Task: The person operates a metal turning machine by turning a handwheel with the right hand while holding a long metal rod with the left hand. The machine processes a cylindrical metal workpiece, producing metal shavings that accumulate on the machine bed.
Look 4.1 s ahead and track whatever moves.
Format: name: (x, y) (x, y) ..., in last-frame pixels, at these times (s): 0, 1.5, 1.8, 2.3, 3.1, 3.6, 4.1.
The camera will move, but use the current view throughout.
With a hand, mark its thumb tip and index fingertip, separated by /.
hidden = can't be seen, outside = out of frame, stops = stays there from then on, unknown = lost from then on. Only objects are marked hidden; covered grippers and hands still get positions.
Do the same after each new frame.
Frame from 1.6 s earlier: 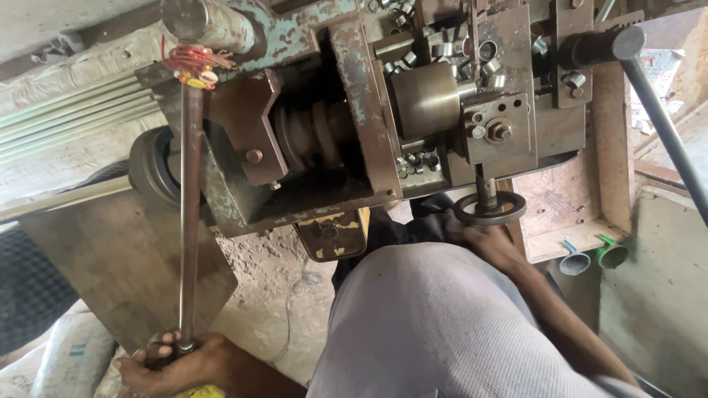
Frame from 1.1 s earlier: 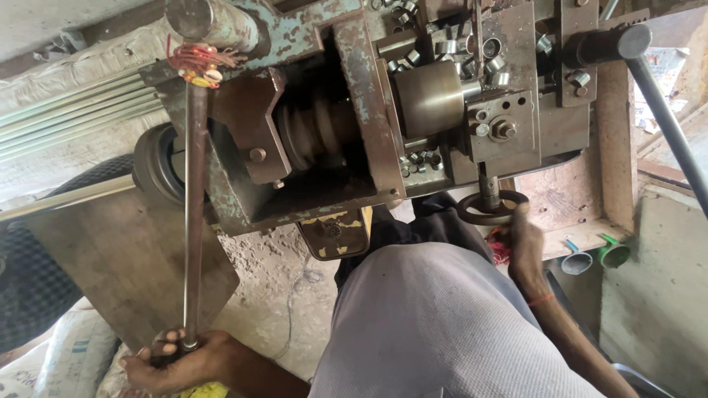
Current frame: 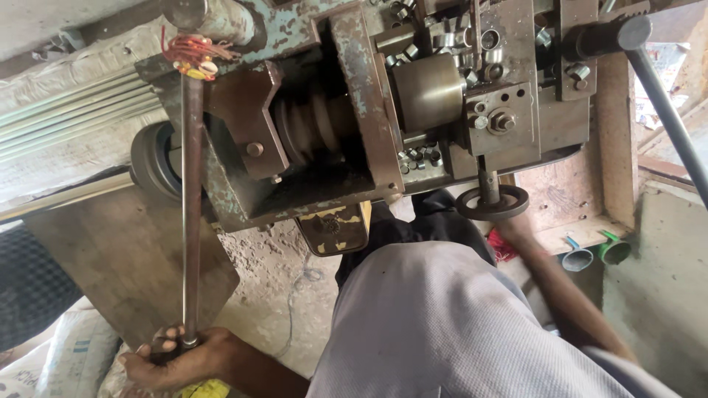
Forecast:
right hand: (494, 205)/(492, 199) (549, 189)/(513, 213) (553, 186)/(520, 217) (495, 206)/(494, 206) (489, 221)/(482, 212) (527, 200)/(501, 215) (557, 187)/(524, 217)

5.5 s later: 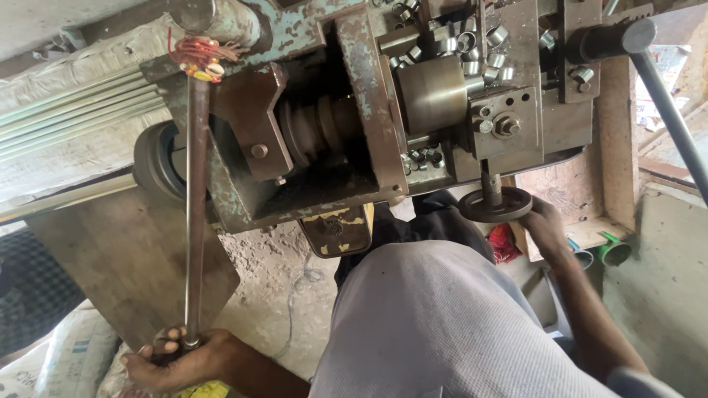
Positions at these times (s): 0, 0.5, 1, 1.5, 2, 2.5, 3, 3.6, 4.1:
left hand: (123, 366)/(146, 352) (127, 364)/(150, 353) (135, 365)/(142, 353) (125, 362)/(149, 354) (127, 364)/(150, 354) (122, 363)/(150, 355) (123, 362)/(151, 355) (124, 362)/(146, 352) (180, 337)/(149, 349)
right hand: (500, 214)/(498, 207) (549, 195)/(515, 205) (544, 195)/(514, 223) (504, 218)/(496, 217) (477, 213)/(470, 206) (478, 216)/(473, 225) (548, 190)/(513, 215) (475, 209)/(471, 203) (480, 211)/(473, 204)

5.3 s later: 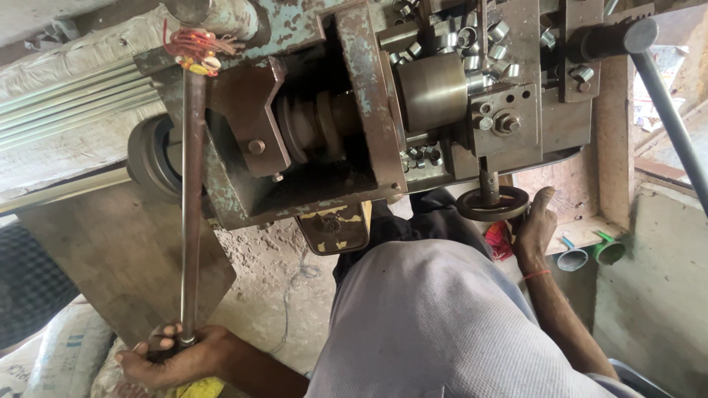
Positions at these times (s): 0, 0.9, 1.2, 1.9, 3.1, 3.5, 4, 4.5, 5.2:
right hand: (550, 187)/(513, 216) (472, 224)/(467, 219) (471, 217)/(463, 211) (538, 198)/(505, 208) (476, 222)/(467, 212) (466, 225)/(464, 218) (492, 208)/(478, 220) (552, 189)/(520, 219) (494, 223)/(486, 223)

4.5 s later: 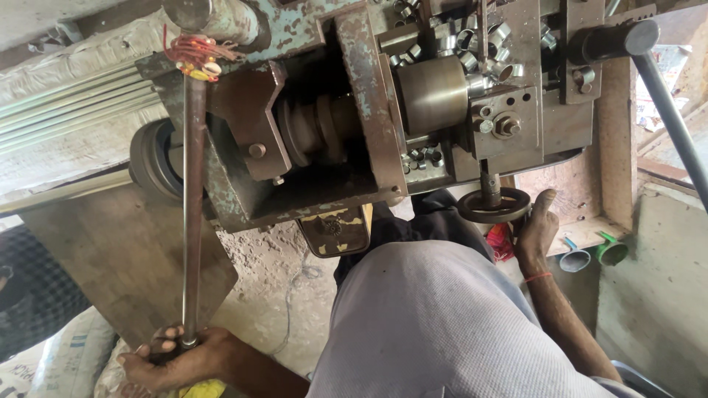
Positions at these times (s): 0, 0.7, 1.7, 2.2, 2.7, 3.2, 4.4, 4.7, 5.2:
right hand: (554, 191)/(521, 220) (496, 224)/(488, 224) (484, 213)/(475, 225) (551, 191)/(514, 214) (472, 209)/(470, 209) (478, 211)/(471, 202) (549, 191)/(510, 213) (508, 208)/(493, 213) (484, 226)/(478, 222)

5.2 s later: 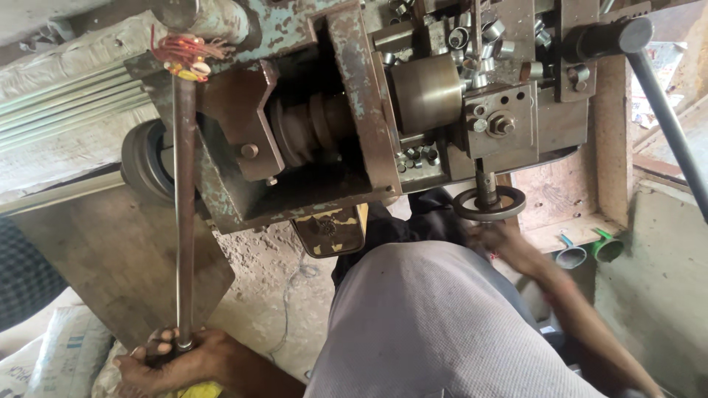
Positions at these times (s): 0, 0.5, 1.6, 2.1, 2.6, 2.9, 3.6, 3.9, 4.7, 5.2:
right hand: (481, 225)/(475, 221) (471, 219)/(467, 212) (541, 195)/(513, 221) (501, 217)/(494, 212) (470, 212)/(462, 207) (496, 209)/(490, 200) (545, 190)/(510, 216) (522, 201)/(500, 223) (477, 209)/(475, 195) (488, 208)/(484, 200)

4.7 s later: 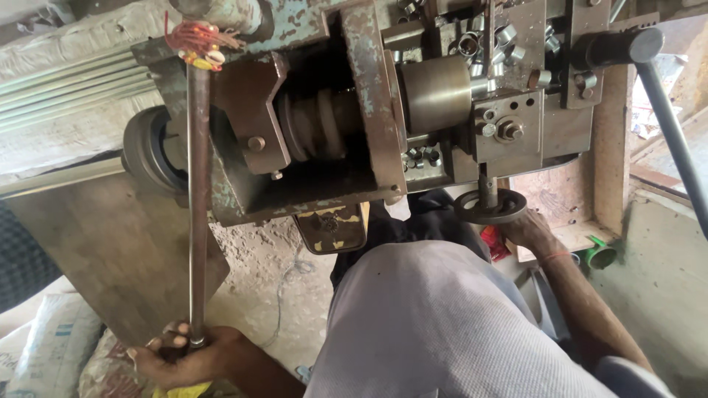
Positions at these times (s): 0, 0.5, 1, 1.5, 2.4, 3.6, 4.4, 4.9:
left hand: (132, 359)/(152, 348) (118, 357)/(142, 347) (125, 356)/(145, 345) (122, 359)/(145, 347) (137, 345)/(142, 347) (115, 357)/(139, 349) (126, 352)/(149, 343) (122, 355)/(152, 350)
right hand: (481, 212)/(479, 199) (492, 212)/(488, 204) (553, 197)/(515, 213) (518, 207)/(496, 227) (477, 213)/(469, 209) (553, 190)/(522, 221) (480, 224)/(469, 214) (498, 219)/(489, 213)

